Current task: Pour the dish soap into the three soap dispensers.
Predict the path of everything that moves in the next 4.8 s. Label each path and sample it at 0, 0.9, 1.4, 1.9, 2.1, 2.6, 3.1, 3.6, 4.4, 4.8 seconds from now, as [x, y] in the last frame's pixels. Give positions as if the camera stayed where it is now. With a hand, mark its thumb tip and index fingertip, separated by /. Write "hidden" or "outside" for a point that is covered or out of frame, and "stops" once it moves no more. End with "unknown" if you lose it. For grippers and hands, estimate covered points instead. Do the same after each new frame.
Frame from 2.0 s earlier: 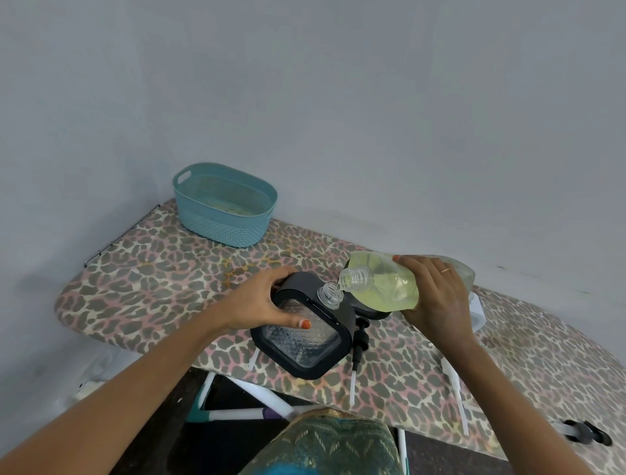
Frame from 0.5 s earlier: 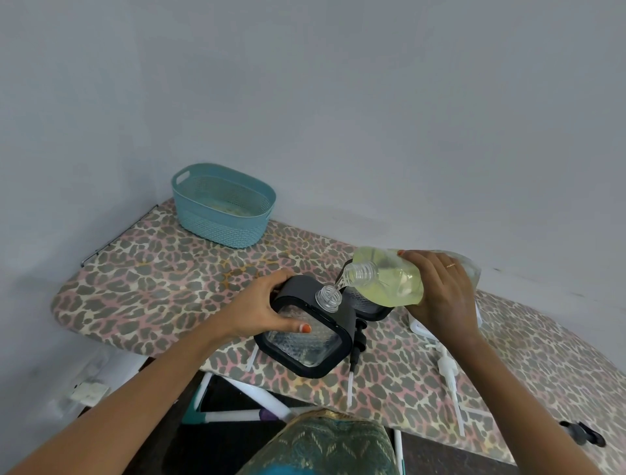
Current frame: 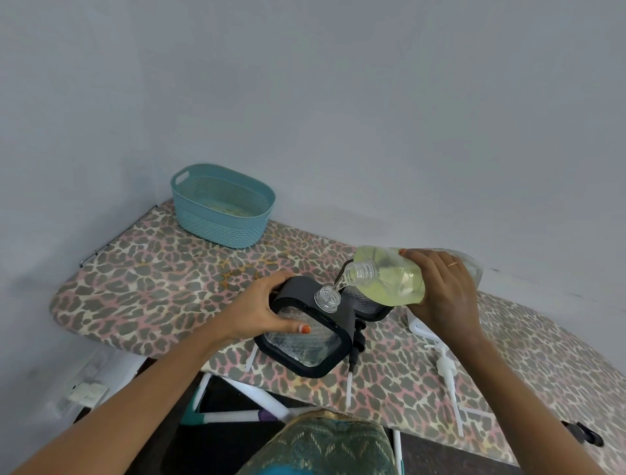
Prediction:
clear dish soap bottle: [413, 274] [416, 271] [417, 270] [419, 269] [420, 269] [422, 268] [422, 268] [423, 268] stops
right hand: [401, 287]/[404, 250] [409, 286]/[406, 247] [412, 286]/[407, 246] [411, 283]/[409, 244] [412, 282]/[410, 245] [415, 284]/[411, 243] [416, 284]/[412, 243] [415, 283]/[414, 243] [419, 285]/[415, 244] [421, 284]/[416, 244]

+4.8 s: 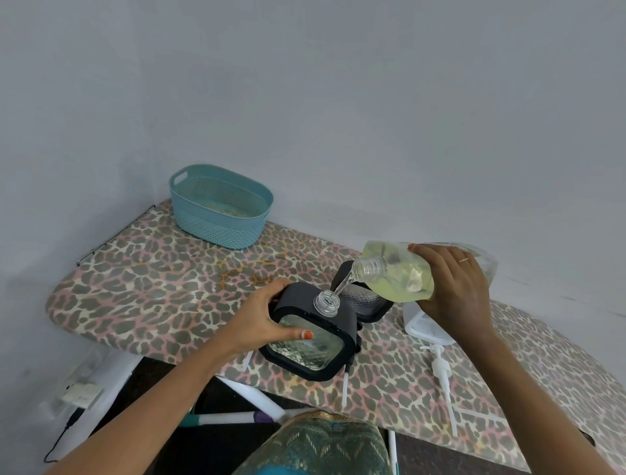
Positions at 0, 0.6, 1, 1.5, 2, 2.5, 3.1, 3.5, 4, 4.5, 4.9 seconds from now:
clear dish soap bottle: [424, 270] [423, 271] [419, 274] [410, 285] [402, 294] [413, 323] [429, 342] stops
black square soap dispenser: [309, 331] [309, 332] [310, 333] [313, 333] [313, 334] [312, 322] [311, 276] [296, 247] [288, 258] stops
left hand: [316, 331]/[309, 290] [317, 333]/[310, 292] [317, 333]/[310, 292] [322, 333]/[314, 292] [321, 333]/[314, 291] [319, 324]/[311, 285] [311, 279]/[302, 245] [295, 248]/[287, 220] [286, 261]/[280, 233] [289, 263]/[278, 230] [315, 242]/[310, 216]
right hand: [417, 285]/[412, 245] [415, 285]/[412, 246] [414, 289]/[408, 248] [405, 300]/[400, 262] [382, 310]/[399, 270] [391, 317]/[426, 299] [410, 334]/[448, 324] [407, 336]/[451, 325] [403, 330]/[450, 326] [406, 335]/[443, 332] [407, 335]/[444, 329]

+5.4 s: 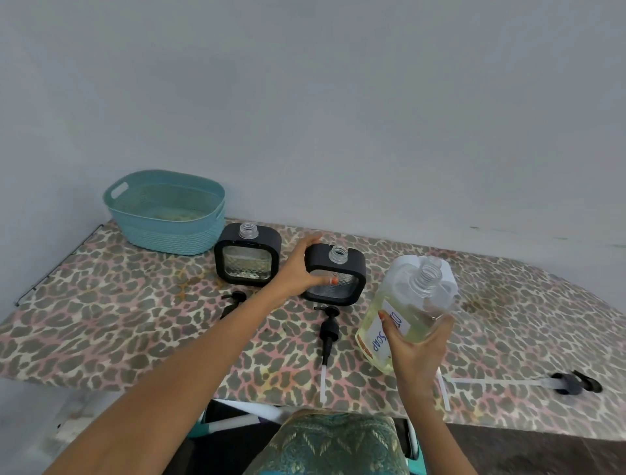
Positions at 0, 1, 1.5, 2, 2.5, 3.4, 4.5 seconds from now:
clear dish soap bottle: [407, 318] [404, 320] [403, 318] [395, 302] [384, 301] [393, 289] [394, 281]
black square soap dispenser: [334, 274] [320, 268] [290, 308] [288, 340] stops
left hand: [336, 279]/[321, 238] [320, 275]/[300, 239] [291, 319]/[272, 273] [291, 342]/[288, 296] [295, 348]/[293, 303] [293, 347]/[292, 304] [291, 343]/[289, 303]
right hand: [381, 314]/[421, 302] [382, 313]/[420, 305] [378, 310]/[420, 297] [372, 322]/[400, 278] [370, 313]/[384, 276] [378, 305]/[376, 268] [380, 300]/[378, 260]

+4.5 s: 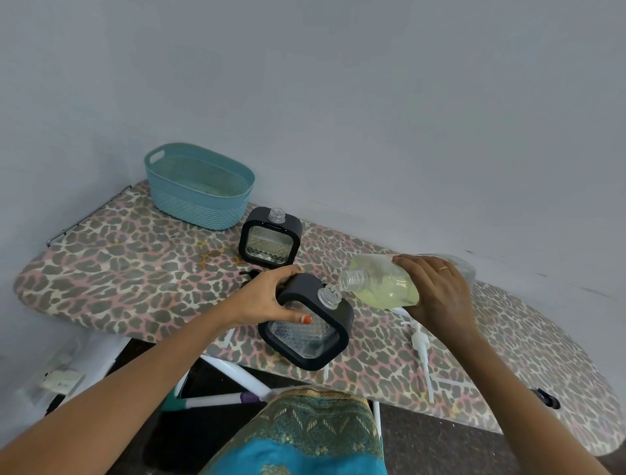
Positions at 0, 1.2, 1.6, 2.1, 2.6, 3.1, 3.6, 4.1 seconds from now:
clear dish soap bottle: [407, 280] [412, 275] [414, 273] [418, 272] [418, 272] [421, 270] [424, 270] [428, 271]
right hand: [389, 296]/[398, 259] [397, 283]/[401, 253] [402, 284]/[403, 251] [407, 285]/[406, 250] [411, 283]/[407, 250] [415, 278]/[410, 249] [420, 281]/[412, 249] [423, 279]/[416, 248]

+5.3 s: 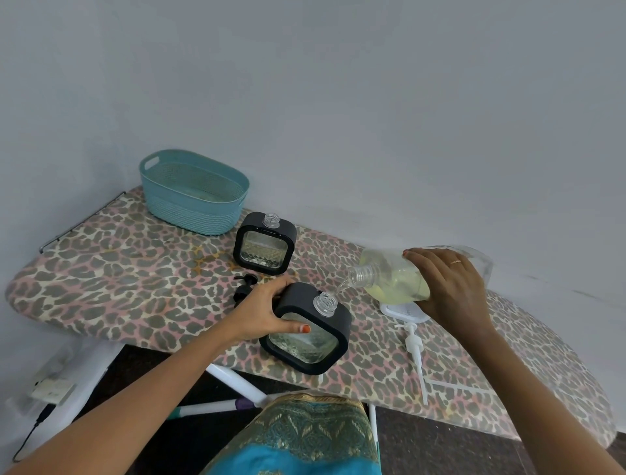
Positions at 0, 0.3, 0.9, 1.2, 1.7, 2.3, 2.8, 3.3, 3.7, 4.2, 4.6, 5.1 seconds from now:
clear dish soap bottle: [421, 273] [422, 273] [425, 271] [425, 271] [423, 275] [417, 283] [415, 286] [411, 292] [400, 295] [401, 318] [410, 327] [410, 328]
black square soap dispenser: [305, 328] [306, 328] [309, 327] [310, 327] [312, 328] [315, 330] [316, 331] [318, 332] [321, 327] [330, 305] [347, 275] [353, 260]
left hand: [312, 328]/[308, 289] [314, 327]/[310, 288] [317, 326]/[311, 289] [318, 324]/[311, 292] [320, 324]/[314, 292] [322, 326]/[316, 294] [324, 328]/[318, 293] [326, 329]/[318, 296] [326, 326]/[321, 290] [327, 303]/[321, 274] [341, 274]/[332, 246] [348, 263]/[338, 236]
right hand: [417, 287]/[407, 252] [419, 285]/[408, 252] [423, 285]/[411, 250] [423, 289]/[411, 251] [416, 288]/[407, 254] [401, 299]/[404, 261] [402, 306]/[401, 266] [396, 309]/[399, 270] [381, 310]/[404, 275] [379, 310]/[413, 299] [392, 319]/[426, 305] [388, 324]/[425, 308]

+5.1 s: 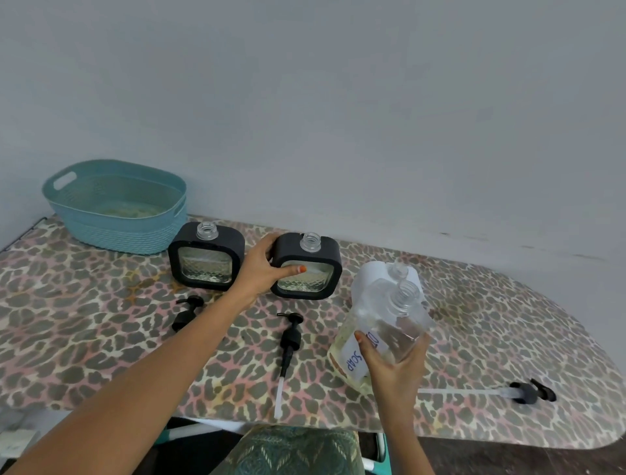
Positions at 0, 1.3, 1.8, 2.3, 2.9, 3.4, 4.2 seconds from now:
clear dish soap bottle: [379, 339] [380, 339] [380, 338] [382, 338] [379, 340] [375, 337] [370, 313]
white square soap dispenser: [386, 288] [386, 288] [391, 284] [395, 281] [344, 236] [265, 312] [247, 377]
left hand: [305, 267]/[292, 237] [314, 261]/[303, 218] unknown
right hand: [354, 337]/[396, 312] [349, 336]/[391, 321] [356, 335]/[400, 313] [356, 337]/[398, 309] [350, 338]/[392, 316] [349, 332]/[387, 324] [350, 335]/[376, 288]

